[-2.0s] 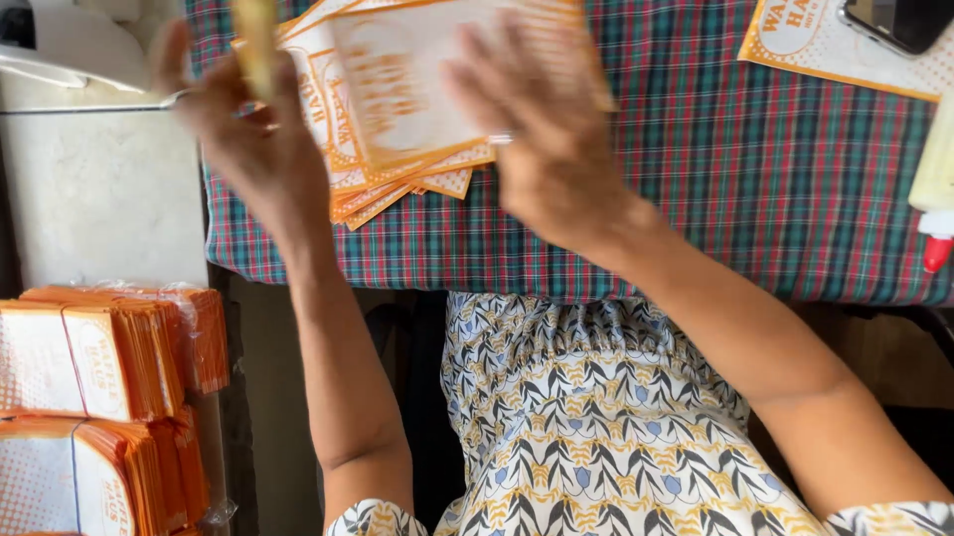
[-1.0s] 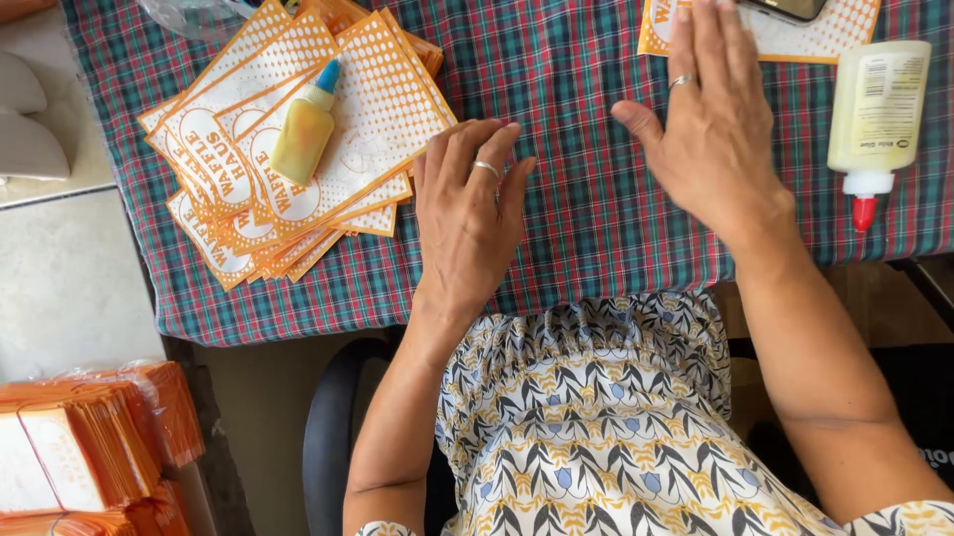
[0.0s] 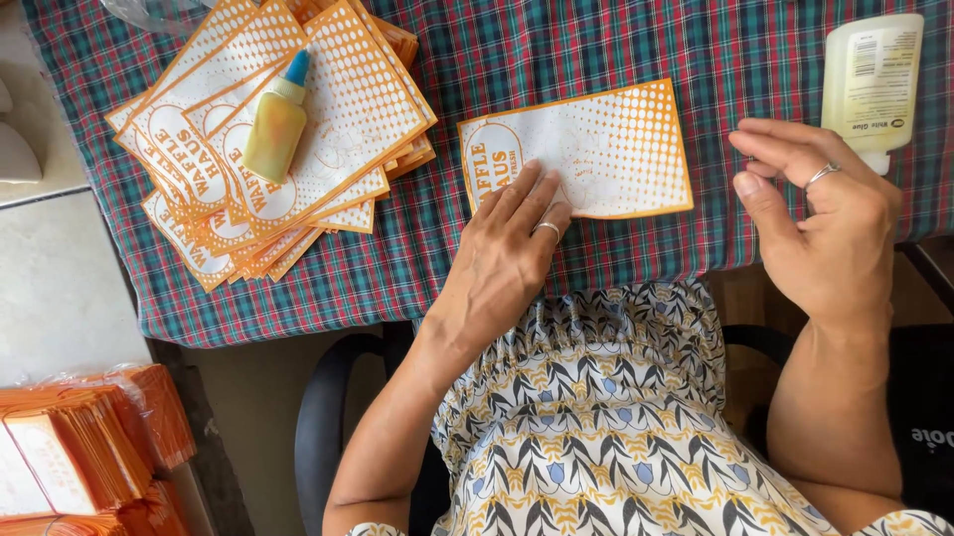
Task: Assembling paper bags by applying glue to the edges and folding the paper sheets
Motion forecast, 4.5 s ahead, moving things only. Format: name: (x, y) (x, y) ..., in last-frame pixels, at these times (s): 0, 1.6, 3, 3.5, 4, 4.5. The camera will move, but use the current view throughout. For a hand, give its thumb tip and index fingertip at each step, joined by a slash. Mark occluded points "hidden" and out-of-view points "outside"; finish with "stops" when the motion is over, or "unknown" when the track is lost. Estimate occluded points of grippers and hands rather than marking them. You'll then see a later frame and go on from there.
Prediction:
folded orange and white Waffle Haus paper sheet: (575, 155) (599, 159) (587, 193) (586, 198) (590, 195) (596, 191)
left hand: (553, 228)/(564, 206) (580, 187)/(579, 194) (533, 241)/(516, 244) (533, 247)/(517, 244) (538, 262)/(522, 240) (539, 266)/(534, 232)
right hand: (743, 167)/(741, 137) (841, 127)/(853, 95) (547, 300)/(532, 261) (550, 298)/(534, 263) (554, 293)/(534, 264) (608, 286)/(602, 239)

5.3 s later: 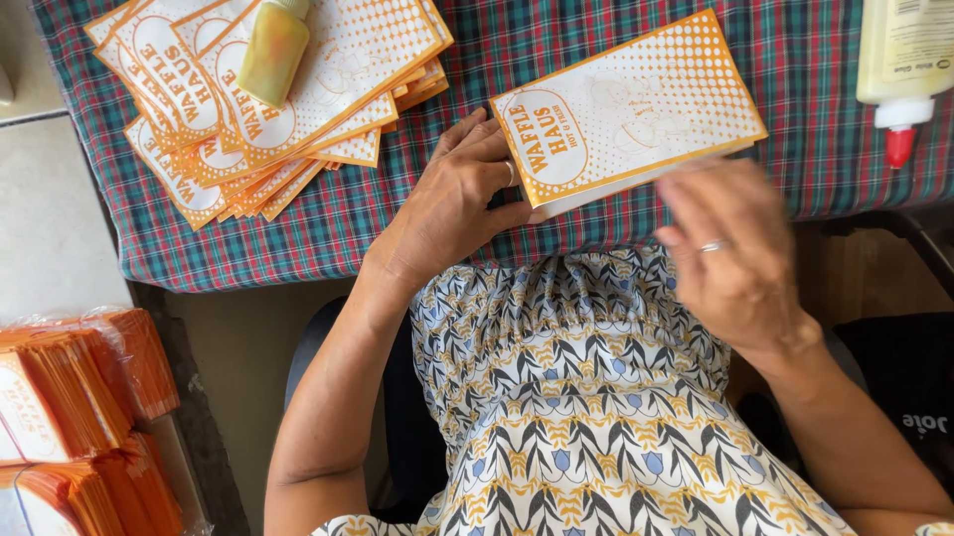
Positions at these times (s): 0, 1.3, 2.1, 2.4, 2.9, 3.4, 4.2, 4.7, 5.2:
folded orange and white Waffle Haus paper sheet: (626, 112) (624, 114) (626, 111) (629, 100) (610, 113) (598, 102) (597, 105) (595, 108) (596, 113)
large white glue bottle with red nozzle: (906, 54) (906, 54) (906, 54) (906, 54) (906, 54) (940, 31) outside (894, 51) (847, 107)
left hand: (548, 214)/(541, 180) (548, 208)/(529, 186) (559, 206)/(552, 155) (604, 162)/(577, 71) (642, 149)/(624, 106) (675, 131)/(648, 49) (678, 150)/(640, 53) (672, 154)/(644, 43) (678, 150)/(640, 56)
right hand: (661, 231)/(668, 175) (639, 257)/(671, 171) (579, 264)/(585, 205) (545, 303)/(539, 225) (877, 80)/(939, 34) (912, 54)/outside (944, 1)/outside unknown

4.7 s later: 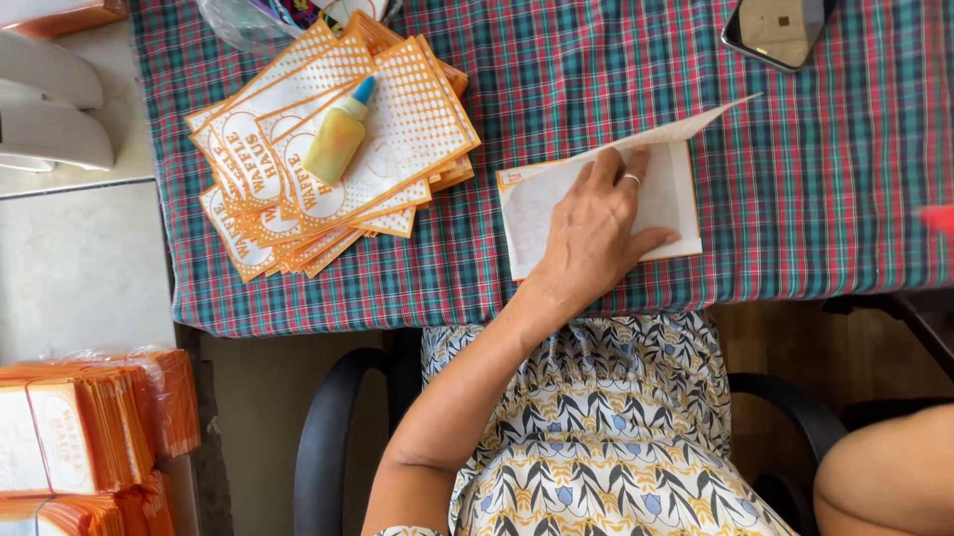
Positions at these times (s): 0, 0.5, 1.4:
large white glue bottle with red nozzle: (845, 175) (813, 212) (808, 146)

